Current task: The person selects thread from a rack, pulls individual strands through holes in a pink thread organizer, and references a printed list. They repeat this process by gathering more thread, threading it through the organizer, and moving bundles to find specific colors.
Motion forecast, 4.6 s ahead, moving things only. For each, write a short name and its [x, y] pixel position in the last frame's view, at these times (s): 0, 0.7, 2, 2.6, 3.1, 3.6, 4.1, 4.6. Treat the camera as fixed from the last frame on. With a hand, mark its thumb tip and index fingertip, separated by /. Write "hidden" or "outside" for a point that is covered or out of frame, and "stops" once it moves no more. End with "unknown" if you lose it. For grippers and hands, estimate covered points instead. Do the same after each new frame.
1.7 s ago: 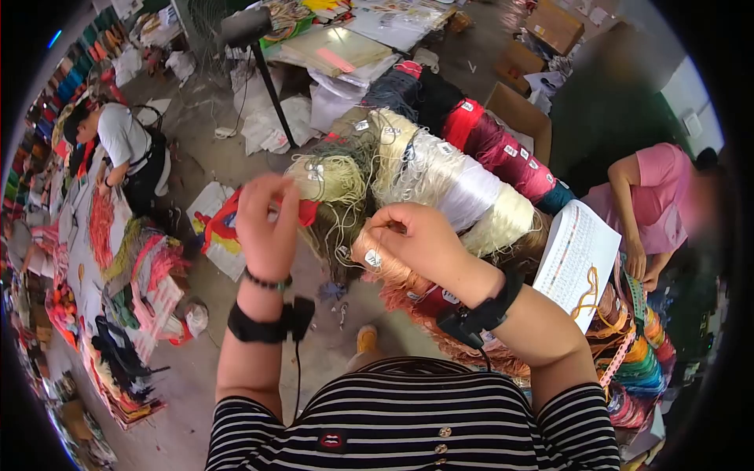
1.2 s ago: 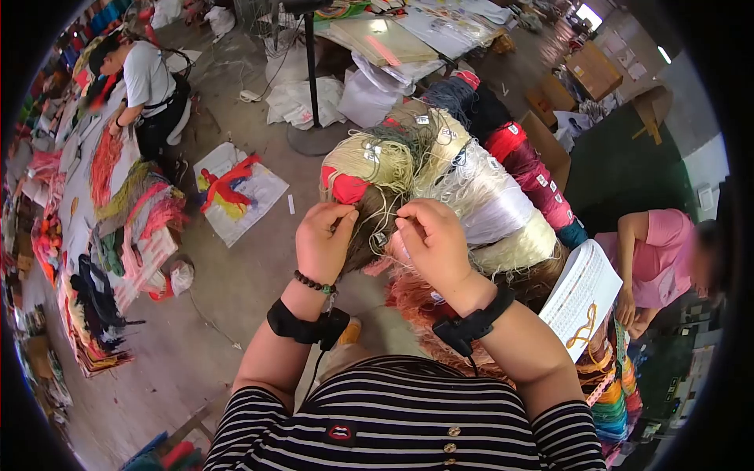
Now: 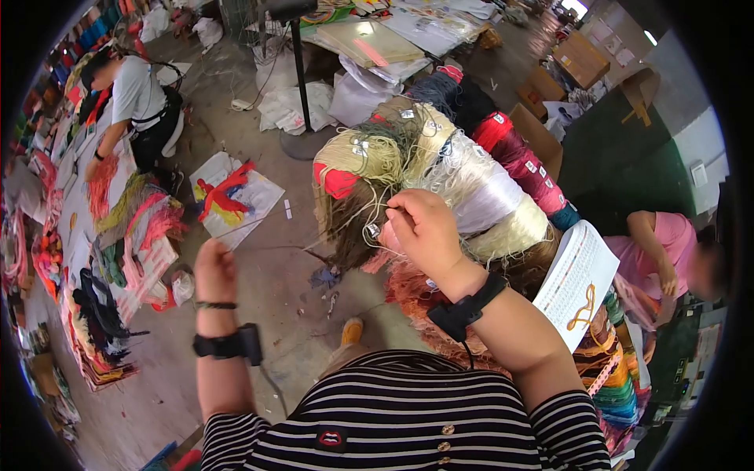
pink thread organizer: [602, 374] [602, 374] [602, 374] [600, 408] stops
dark brown thread strand: [283, 247] [238, 383] [610, 428] [611, 368] [612, 364] [614, 363] [617, 367] [611, 377]
left hand: [213, 239]/[214, 245] [206, 341]/[213, 336] [578, 408]/[570, 413] [608, 366]/[609, 359] [612, 367]/[616, 352] [612, 367]/[618, 350] [625, 365]/[627, 352] [614, 370]/[627, 359]
right hand: [395, 213]/[398, 206] [415, 253]/[413, 239] unknown

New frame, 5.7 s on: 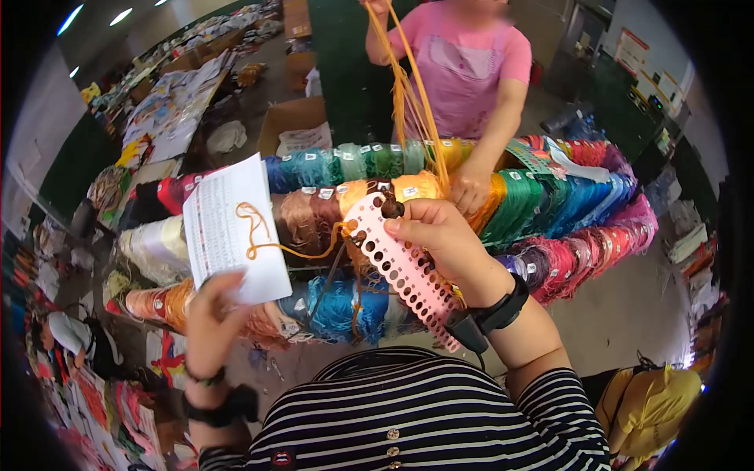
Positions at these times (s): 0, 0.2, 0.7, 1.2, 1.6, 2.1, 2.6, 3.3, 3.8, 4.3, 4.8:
pink thread organizer: [401, 272] [382, 282] [392, 287] [396, 281] [384, 292] [388, 274] [383, 264] [384, 268] [382, 266] stops
dark brown thread strand: [324, 283] [318, 265] [337, 265] [333, 283] [320, 275] [326, 292] hidden hidden hidden hidden hidden
left hand: [244, 307]/[234, 273] [340, 273]/[344, 236] [355, 266]/[360, 253] [332, 292]/[340, 299] [338, 271]/[345, 270] [317, 292]/[318, 275] [201, 315]/[197, 306] [196, 298]/[186, 284] [190, 264]/[187, 254] [199, 259]/[203, 256] [200, 259]/[204, 252]
right hand: [388, 223]/[401, 235] [366, 236]/[379, 248] [375, 241]/[395, 255] [383, 242]/[396, 254] [367, 250]/[382, 262] [397, 253]/[395, 259] [389, 245]/[389, 250] [389, 246]/[392, 250] [387, 247]/[390, 251] [383, 251]/[389, 239] [385, 248]/[385, 246]

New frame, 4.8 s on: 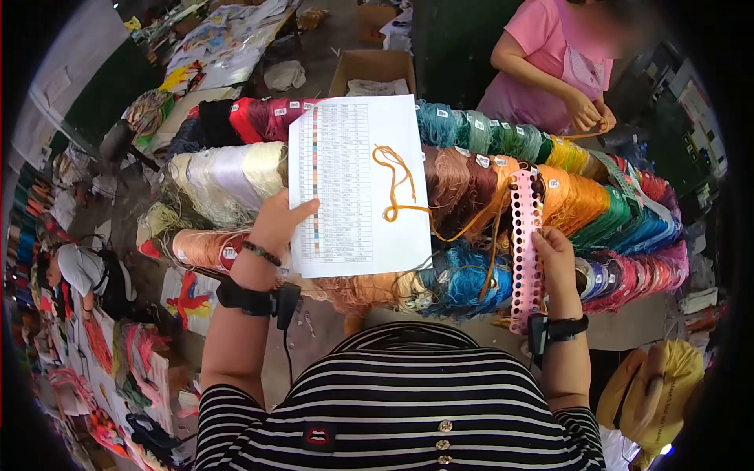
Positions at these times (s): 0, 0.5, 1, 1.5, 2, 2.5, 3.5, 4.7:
pink thread organizer: [527, 250] [467, 238] stops
printed paper list: [358, 187] [354, 191] [328, 186] [343, 181] [359, 179] [353, 180] [347, 184] [347, 184]
green thread strand: hidden hidden hidden hidden [610, 217] [606, 219] hidden [455, 176]
left hand: [316, 203]/[317, 195] [304, 203]/[307, 195] [276, 197]/[266, 188] [345, 246]/[326, 230] [399, 250]/[382, 234] [399, 246]/[382, 229] [417, 217]/[414, 202] [461, 179]/[450, 159]
right hand: [536, 234]/[533, 232] [479, 224]/[480, 222] [625, 257]/[624, 255] [620, 237]/[619, 232] [632, 226]/[630, 225] [631, 227]/[630, 225] [582, 410]/[586, 406] [470, 177]/[468, 186]

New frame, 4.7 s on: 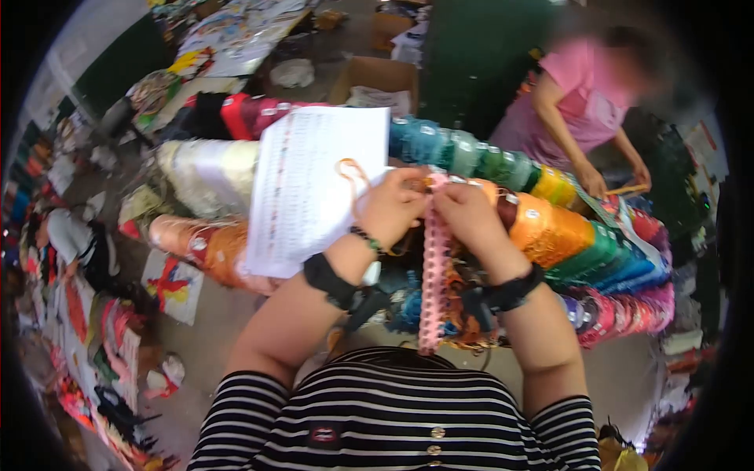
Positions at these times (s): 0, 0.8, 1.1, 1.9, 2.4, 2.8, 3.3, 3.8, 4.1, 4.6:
pink thread organizer: [434, 261] [437, 278] [441, 267] [445, 265] [445, 265] [446, 264] [439, 260] [446, 268] stops
printed paper list: [316, 188] [316, 188] [316, 188] [316, 188] [324, 198] stops
green thread strand: [429, 195] [449, 218] [425, 211] [377, 252] stops
left hand: [427, 200]/[420, 178] [435, 232]/[437, 193] [394, 214]/[400, 197] [217, 289]/[221, 281] [255, 211]/[255, 195] [265, 212]/[268, 207] [259, 205]/[268, 215] [238, 190]/[246, 195] [258, 196]/[260, 204] [256, 187]/[267, 189]
right hand: [438, 198]/[436, 207] [454, 214]/[459, 214] [454, 223]/[452, 231] [460, 215]/[456, 221] [466, 220]/[470, 224] [480, 233]/[486, 230] [448, 184]/[457, 173] [387, 160]/[402, 145] [455, 148]/[459, 145] [437, 130]/[439, 132]

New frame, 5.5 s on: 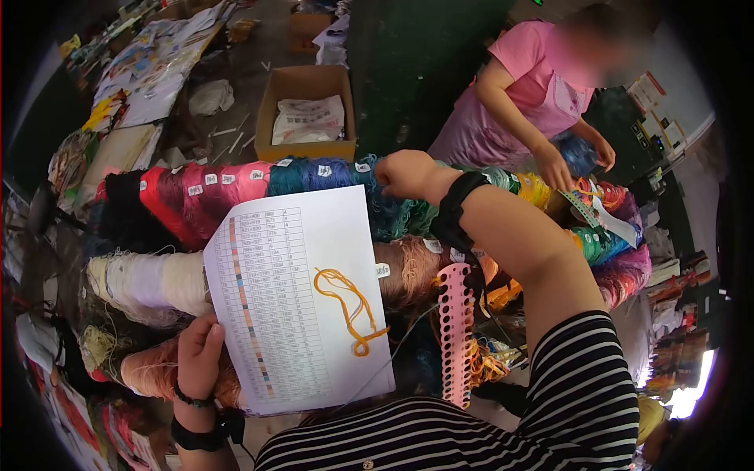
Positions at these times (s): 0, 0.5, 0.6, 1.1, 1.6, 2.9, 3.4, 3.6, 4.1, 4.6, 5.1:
pink thread organizer: [456, 334] [456, 334] [456, 334] [456, 334] [451, 346] [455, 359] [456, 354] [459, 344] stops
blue thread strand: [377, 177] [432, 117] [450, 142] [437, 220] [425, 275] [443, 284] [455, 288] [432, 289] [316, 281] [314, 274] [314, 274]
left hand: [218, 326]/[228, 319] [211, 321]/[226, 319] [202, 321]/[219, 319] [414, 395]/[422, 371] [436, 300]/[428, 284] [471, 312]/[465, 287] [459, 332]/[467, 296] [412, 309]/[410, 288] [117, 309]/[110, 285] [222, 361]/[219, 345] [218, 358]/[216, 345]
right hand: [392, 190]/[387, 183] [554, 64]/[533, 66] unknown

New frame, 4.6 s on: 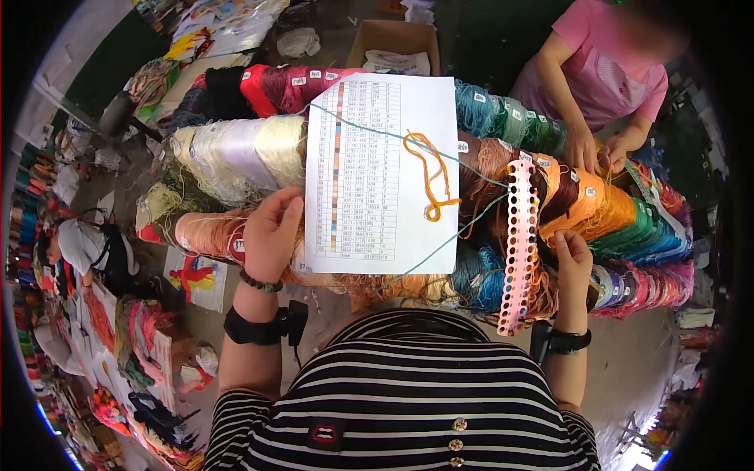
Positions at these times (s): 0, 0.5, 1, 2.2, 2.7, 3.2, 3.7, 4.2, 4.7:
white thread strand: hidden hidden [276, 157] [249, 148] [620, 229] [516, 203] [518, 198] [527, 202] [524, 206]
left hand: [296, 202]/[297, 191] [293, 199]/[294, 190] [268, 157]/[264, 155] [250, 171]/[254, 165] [308, 186]/[320, 185] [515, 203]/[505, 193] [513, 203]/[503, 173] [527, 200]/[520, 179] [521, 211]/[526, 187]
right hand: [560, 234]/[556, 235] [558, 243]/[554, 243] [571, 227]/[565, 227] [240, 126]/[241, 120] unknown

